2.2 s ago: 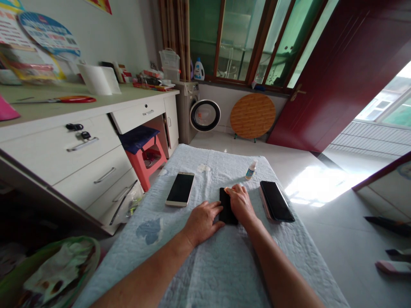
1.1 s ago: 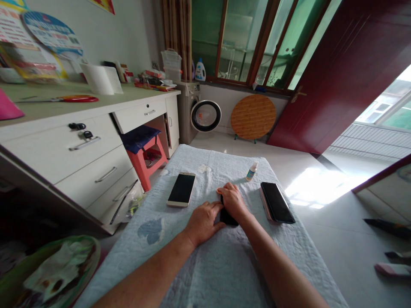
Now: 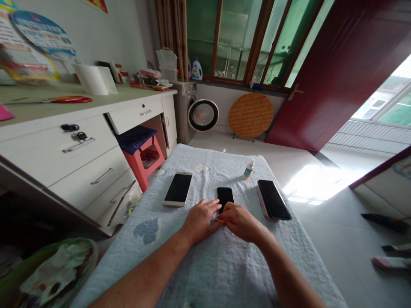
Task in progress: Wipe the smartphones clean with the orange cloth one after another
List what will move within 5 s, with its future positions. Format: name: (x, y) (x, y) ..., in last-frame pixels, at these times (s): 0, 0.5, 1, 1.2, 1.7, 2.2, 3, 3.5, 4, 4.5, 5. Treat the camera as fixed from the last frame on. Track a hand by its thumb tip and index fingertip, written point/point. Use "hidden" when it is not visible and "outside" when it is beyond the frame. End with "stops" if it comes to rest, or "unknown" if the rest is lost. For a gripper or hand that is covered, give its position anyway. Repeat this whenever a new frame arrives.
orange cloth: (220, 220) (226, 220) (225, 203) (224, 204) (221, 208) (227, 216) (229, 220) (228, 197) (224, 197) (226, 195) (227, 191)
right hand: (228, 221)/(219, 228) (231, 220)/(224, 228) (229, 207)/(222, 207) (226, 208)/(220, 210) (228, 213)/(218, 212) (233, 217)/(224, 221) (232, 219)/(228, 223) (231, 199)/(227, 198) (229, 199)/(221, 200) (229, 201)/(222, 197) (228, 199)/(221, 195)

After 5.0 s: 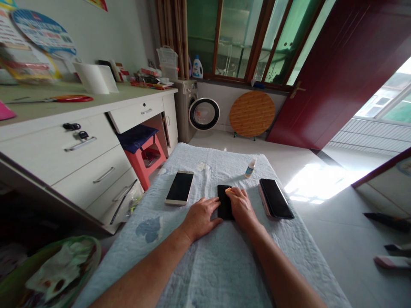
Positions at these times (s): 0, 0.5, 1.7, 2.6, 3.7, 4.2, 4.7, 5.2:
orange cloth: (229, 190) (228, 187) (231, 188) (229, 220) (237, 213) (239, 216) (241, 214) (236, 213)
right hand: (230, 198)/(222, 194) (230, 193)/(224, 194) (233, 193)/(228, 196) (237, 223)/(232, 229) (238, 214)/(233, 207) (236, 208)/(235, 206) (239, 208)/(236, 205) (235, 209)/(231, 205)

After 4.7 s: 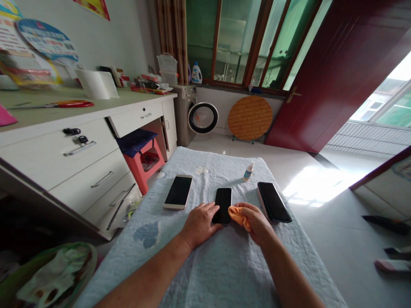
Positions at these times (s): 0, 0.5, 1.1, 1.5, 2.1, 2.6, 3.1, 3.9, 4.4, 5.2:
orange cloth: (239, 217) (234, 217) (229, 220) (232, 218) (235, 218) (233, 217) (232, 218) (225, 213) (223, 217) (225, 211)
silver smartphone with black screen: (222, 205) (220, 202) (216, 198) (217, 200) (222, 207) stops
left hand: (222, 227)/(221, 209) (216, 221)/(221, 201) (213, 213)/(216, 197) (216, 213)/(214, 198) (219, 226)/(217, 205) (219, 226)/(219, 215) (216, 225)/(219, 214) (216, 224)/(220, 209) (218, 224)/(220, 211) (217, 225)/(220, 213)
right hand: (238, 212)/(235, 209) (233, 213)/(230, 209) (228, 216)/(222, 212) (230, 213)/(226, 210) (234, 212)/(231, 211) (232, 213)/(229, 211) (232, 215)/(229, 214) (229, 216)/(221, 216) (228, 218)/(220, 220) (229, 211)/(221, 213)

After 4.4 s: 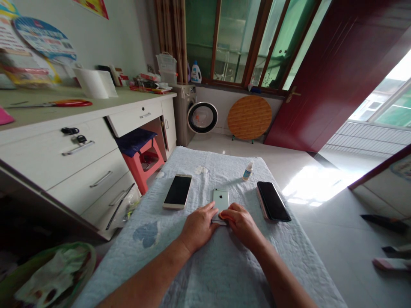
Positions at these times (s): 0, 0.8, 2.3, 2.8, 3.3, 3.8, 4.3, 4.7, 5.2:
orange cloth: (223, 216) (225, 210) (224, 189) (213, 191) (213, 189) (226, 189) (222, 198) (217, 195) (225, 191)
right hand: (228, 217)/(220, 219) (228, 211)/(221, 212) (226, 192)/(221, 194) (215, 192)/(211, 196) (215, 190)/(211, 193) (227, 189)/(223, 193) (225, 198)/(219, 200) (221, 197)/(214, 200) (227, 194)/(223, 195)

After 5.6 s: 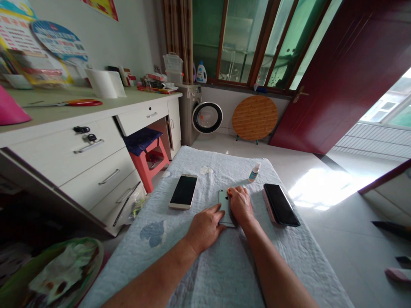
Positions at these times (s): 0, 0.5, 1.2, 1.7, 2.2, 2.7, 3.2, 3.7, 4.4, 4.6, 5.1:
orange cloth: (231, 191) (221, 191) (216, 200) (220, 196) (221, 195) (218, 195) (220, 196) (222, 191) (223, 189) (229, 190) (228, 202)
right hand: (231, 193)/(227, 195) (222, 193)/(217, 193) (218, 201)/(213, 203) (223, 197)/(218, 201) (223, 196)/(218, 199) (221, 196)/(216, 199) (224, 196)/(217, 200) (224, 192)/(220, 194) (226, 191)/(222, 195) (232, 192)/(228, 195) (231, 204)/(227, 208)

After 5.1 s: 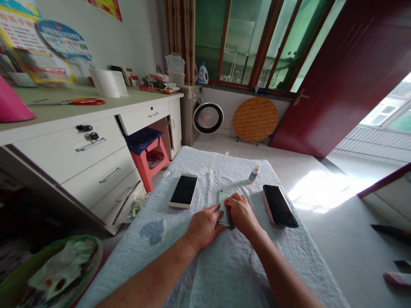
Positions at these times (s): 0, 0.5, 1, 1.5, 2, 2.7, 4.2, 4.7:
orange cloth: (227, 202) (225, 198) (222, 200) (220, 217) (223, 220) hidden (225, 204) (232, 202)
left hand: (225, 227)/(225, 214) (223, 226)/(225, 215) (223, 225)/(225, 204) (223, 224)/(224, 199) (224, 226)/(224, 203) (220, 224)/(223, 196) (223, 226)/(225, 200) (224, 228)/(225, 212)
right hand: (230, 205)/(226, 208) (227, 200)/(222, 202) (225, 203)/(218, 206) (222, 217)/(216, 220) (225, 220)/(220, 226) (219, 205)/(215, 207) (227, 205)/(223, 209) (236, 204)/(230, 205)

